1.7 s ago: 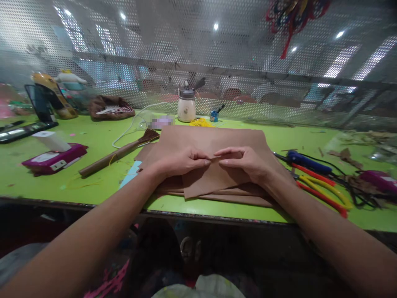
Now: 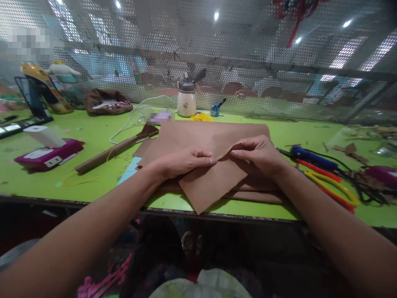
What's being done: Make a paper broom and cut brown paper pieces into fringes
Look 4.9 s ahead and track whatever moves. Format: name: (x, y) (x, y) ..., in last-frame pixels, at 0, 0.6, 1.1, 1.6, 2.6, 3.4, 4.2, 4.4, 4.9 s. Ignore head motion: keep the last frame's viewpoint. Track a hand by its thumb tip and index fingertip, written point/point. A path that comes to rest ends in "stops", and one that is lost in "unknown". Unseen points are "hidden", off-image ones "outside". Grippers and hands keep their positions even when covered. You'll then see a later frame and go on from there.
long brown paper piece: (212, 182) (212, 182) (210, 182) (210, 181) (213, 175) (210, 176) (215, 162) stops
left hand: (221, 164)/(209, 172) (220, 162)/(212, 171) (220, 163)/(210, 171) (220, 162)/(214, 171) (213, 151)/(217, 159) (214, 158)/(212, 168) (208, 151)/(208, 149) (208, 149)/(210, 150) (209, 150)/(214, 150)
right hand: (232, 157)/(226, 154) (232, 156)/(227, 155) (231, 159)/(224, 155) (235, 152)/(227, 147) (232, 147)/(228, 152) (231, 147)/(227, 154) (225, 155)/(222, 154) stops

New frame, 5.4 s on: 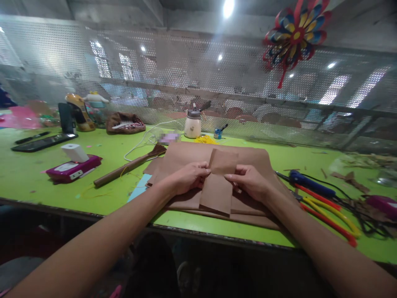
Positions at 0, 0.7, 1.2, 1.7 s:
long brown paper piece: (219, 182) (242, 161) (246, 174) (341, 225)
stack of large brown paper sheets: (212, 175) (212, 175) (214, 169) (216, 164)
right hand: (228, 178)/(226, 179) (245, 159)/(242, 153) (247, 168)/(248, 147) (336, 188)/(314, 196)

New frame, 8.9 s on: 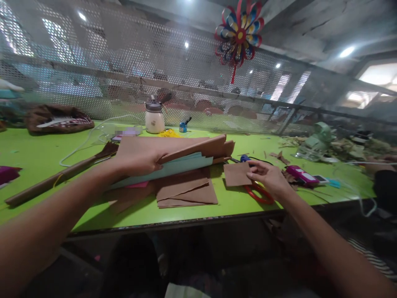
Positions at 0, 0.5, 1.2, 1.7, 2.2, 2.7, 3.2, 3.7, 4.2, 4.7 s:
stack of large brown paper sheets: (172, 150) (168, 156) (159, 170) stops
small brown paper square: (238, 175) (219, 171) (183, 160) (174, 153) (173, 149) (172, 148) (174, 149) (175, 150) (175, 151) (179, 154)
red and yellow scissors: (259, 191) (259, 191) (259, 191) (251, 184) (274, 175) (210, 198) (210, 197) (212, 197) (213, 198) (212, 195)
right hand: (248, 174)/(247, 163) (230, 165)/(230, 164) (205, 147)/(201, 155) (261, 190)/(249, 179) (267, 183)/(259, 182) (218, 212)/(206, 215) (217, 210)/(202, 202) (218, 211)/(205, 208) (219, 213)/(203, 203) (217, 209)/(200, 191)

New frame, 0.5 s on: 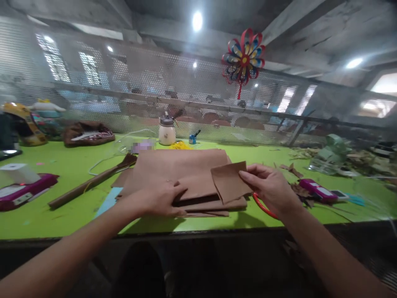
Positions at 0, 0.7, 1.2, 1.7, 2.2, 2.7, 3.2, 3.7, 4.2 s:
stack of large brown paper sheets: (182, 167) (176, 179) stops
small brown paper square: (231, 181) (196, 170) (187, 164) (187, 160) (186, 159) (188, 160) (189, 161) (188, 162) (192, 165)
red and yellow scissors: (265, 206) (265, 206) (262, 196) (285, 187) (224, 206) (225, 205) (226, 205) (227, 207) (226, 203)
right hand: (241, 176)/(241, 175) (216, 158)/(213, 166) (273, 203)/(260, 191) (278, 195)/(270, 194) (231, 221)/(220, 223) (230, 219)/(216, 211) (231, 220)/(219, 216) (232, 222)/(216, 211) (230, 219)/(213, 200)

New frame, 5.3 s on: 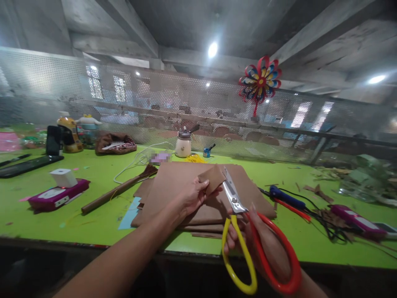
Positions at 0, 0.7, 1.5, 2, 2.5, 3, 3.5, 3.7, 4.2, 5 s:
small brown paper square: (212, 180) (214, 180) (213, 181) (215, 183) (211, 177) (216, 183) (213, 180) (213, 192) (208, 203) (199, 210)
red and yellow scissors: (242, 222) (240, 216) (238, 212) (248, 208) (297, 219) (286, 213) (296, 219) stops
left hand: (210, 182)/(213, 176) (213, 184)/(216, 178) (212, 184)/(216, 177) (212, 185)/(216, 179) (208, 179)/(210, 173) (213, 184)/(213, 181) (214, 186)/(213, 183) (211, 182)/(206, 180) (212, 191)/(211, 192) (208, 194)/(207, 194)
right hand: (249, 207)/(229, 214) (245, 203)/(229, 209) (243, 198)/(228, 211) (246, 200)/(238, 204) (296, 217)/(295, 207) (284, 208)/(281, 202) (218, 184)/(226, 188) (221, 189)/(223, 196) (224, 213)/(210, 202) (208, 216)/(203, 214)

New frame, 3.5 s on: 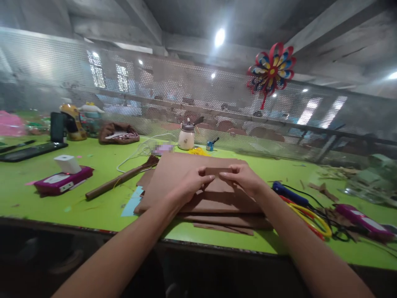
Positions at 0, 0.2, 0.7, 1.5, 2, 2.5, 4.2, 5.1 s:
small brown paper square: (216, 173) (215, 185) (210, 196) (201, 202) (199, 197) (204, 190) (209, 186) (213, 188)
small brown paper square: hidden hidden hidden hidden hidden hidden (227, 177) (218, 204)
left hand: (217, 179)/(216, 176) (214, 175)/(209, 172) (214, 184)/(213, 185) (210, 187)/(209, 186) (208, 182)/(205, 180) (206, 168)/(210, 171) (207, 187)/(208, 175) (211, 182)/(210, 179)
right hand: (221, 177)/(229, 181) (224, 182)/(226, 189) (226, 206)/(213, 194) (210, 208)/(204, 206) (207, 207)/(205, 201) (214, 189)/(211, 194) (231, 175)/(232, 162) (218, 186)/(217, 187)

